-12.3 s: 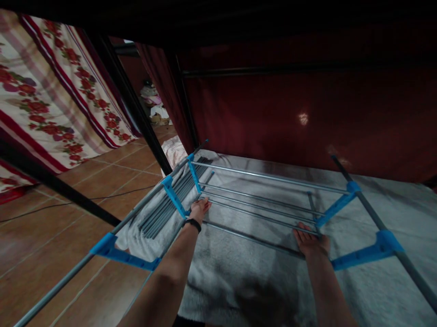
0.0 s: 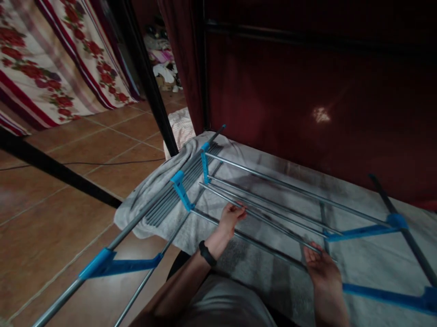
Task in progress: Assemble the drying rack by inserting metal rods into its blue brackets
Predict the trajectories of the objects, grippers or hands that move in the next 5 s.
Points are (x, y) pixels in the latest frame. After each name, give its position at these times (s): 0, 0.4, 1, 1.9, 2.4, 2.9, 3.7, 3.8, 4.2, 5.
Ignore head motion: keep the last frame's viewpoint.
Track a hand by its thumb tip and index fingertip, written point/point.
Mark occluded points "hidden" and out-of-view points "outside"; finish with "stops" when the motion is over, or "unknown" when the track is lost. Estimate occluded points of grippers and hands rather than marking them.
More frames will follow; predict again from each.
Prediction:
metal rod: (257, 215) (259, 210) (325, 139) (277, 211) (271, 212) (268, 218) (264, 218) (265, 217) (267, 216) (257, 209)
left hand: (248, 208)/(242, 206) (261, 207)/(256, 205) (268, 196)/(274, 179) (248, 213)/(269, 206) (247, 214)/(267, 208) (250, 219)/(261, 215) (244, 216)/(253, 212) (246, 216)/(255, 211) (248, 214)/(259, 210) (238, 210)/(251, 205)
right hand: (319, 252)/(321, 250) (317, 252)/(321, 247) (282, 230)/(281, 228) (321, 231)/(320, 227) (344, 232)/(344, 230) (326, 236)/(328, 236) unknown

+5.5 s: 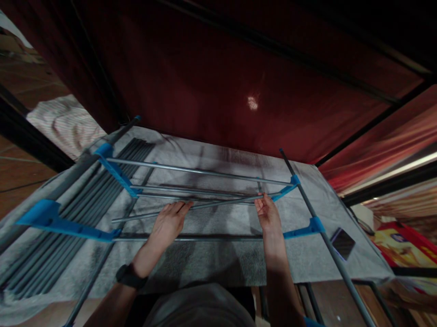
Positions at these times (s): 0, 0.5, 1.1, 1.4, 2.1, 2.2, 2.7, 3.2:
metal rod: (200, 206) (198, 204) (190, 198) (194, 196) (201, 193) (201, 192) (203, 192) (209, 190)
left hand: (180, 214)/(193, 205) (182, 210)/(194, 202) (188, 199)/(196, 193) (189, 198)/(197, 192) (193, 193)/(199, 187) (192, 193)/(200, 186) (191, 193)/(198, 186) (143, 190)/(144, 183)
right hand: (264, 195)/(267, 198) (265, 194)/(267, 197) (268, 196)/(268, 198) (281, 202)/(289, 204) (272, 200)/(283, 197) (272, 200)/(283, 196) (232, 205)/(232, 193) (222, 196)/(216, 189)

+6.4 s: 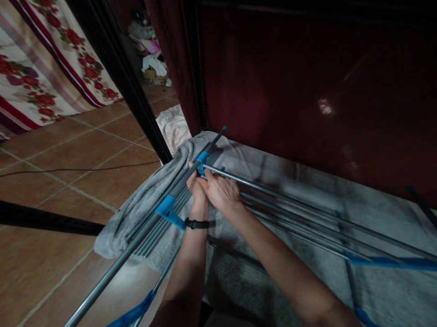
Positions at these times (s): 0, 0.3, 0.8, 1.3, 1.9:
right hand: (199, 180)/(205, 177) (201, 176)/(205, 177) (203, 177)/(204, 180) (204, 178)/(205, 178) (210, 181)/(208, 180)

